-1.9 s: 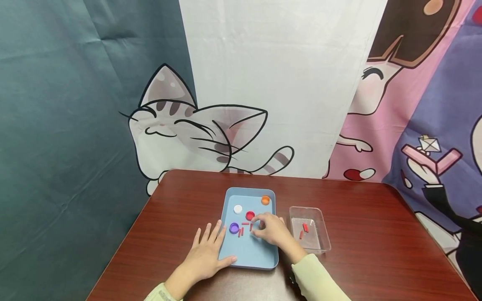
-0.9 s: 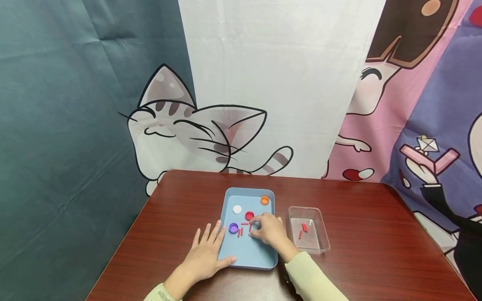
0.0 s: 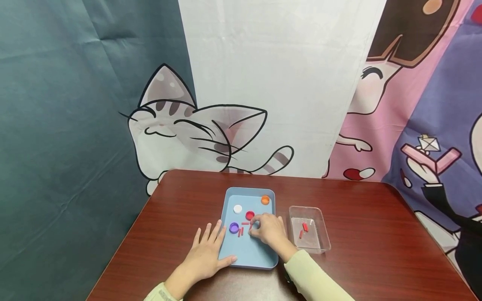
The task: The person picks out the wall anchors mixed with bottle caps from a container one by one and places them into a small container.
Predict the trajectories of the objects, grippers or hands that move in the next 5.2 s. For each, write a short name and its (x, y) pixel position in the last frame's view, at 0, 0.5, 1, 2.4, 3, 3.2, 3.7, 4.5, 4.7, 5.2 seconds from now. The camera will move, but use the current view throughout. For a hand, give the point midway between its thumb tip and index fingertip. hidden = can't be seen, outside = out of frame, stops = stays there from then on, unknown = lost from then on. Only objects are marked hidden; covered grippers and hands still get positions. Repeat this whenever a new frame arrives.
red wall anchor: (250, 227) (251, 225) (254, 223) (278, 220) (293, 219) (295, 220) (301, 231) stops
right hand: (249, 231) (250, 230) (254, 227) (277, 225) (293, 223) (295, 223) (299, 219) (280, 220) (279, 221) (271, 226)

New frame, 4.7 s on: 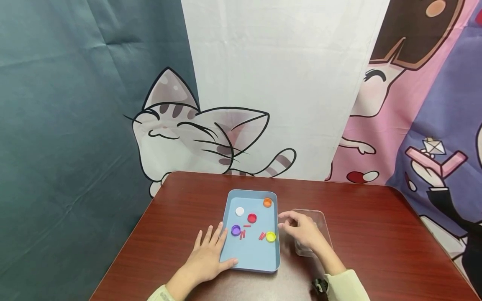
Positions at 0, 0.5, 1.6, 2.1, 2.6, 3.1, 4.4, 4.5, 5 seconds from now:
right hand: (280, 223) (273, 228) (260, 237) stops

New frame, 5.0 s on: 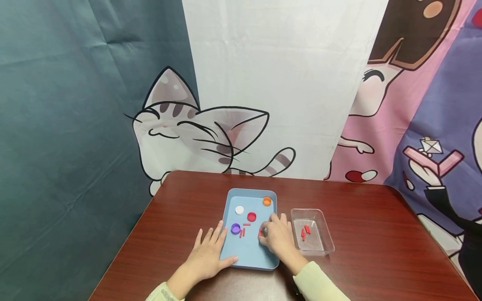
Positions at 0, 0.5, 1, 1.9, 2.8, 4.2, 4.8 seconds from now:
red wall anchor: (262, 232) (265, 227) (272, 223) (288, 220) (312, 223) hidden hidden
right hand: (260, 237) (263, 231) (271, 228) (288, 225) (312, 227) (299, 225) (282, 226)

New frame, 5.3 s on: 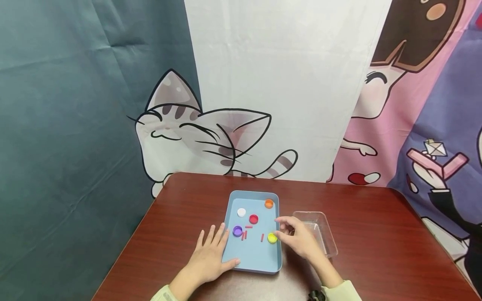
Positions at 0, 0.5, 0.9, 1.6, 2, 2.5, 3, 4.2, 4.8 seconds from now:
red wall anchor: (262, 237) (262, 237) (262, 237) (262, 237) (262, 237) (262, 237) (262, 237) (264, 229) (272, 222)
right hand: (274, 230) (266, 234) (264, 237) (263, 240) (261, 239) (260, 240) (261, 242) (264, 232) (272, 226)

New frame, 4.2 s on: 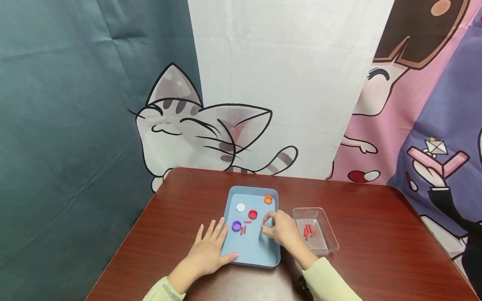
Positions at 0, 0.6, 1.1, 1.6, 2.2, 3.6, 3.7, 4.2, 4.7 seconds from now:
red wall anchor: (263, 225) (271, 218) (279, 215) (293, 214) (307, 215) (315, 231) (315, 231) hidden hidden
right hand: (263, 228) (271, 222) (279, 220) (293, 220) (309, 220) (326, 219) (325, 219) (311, 217) (295, 217)

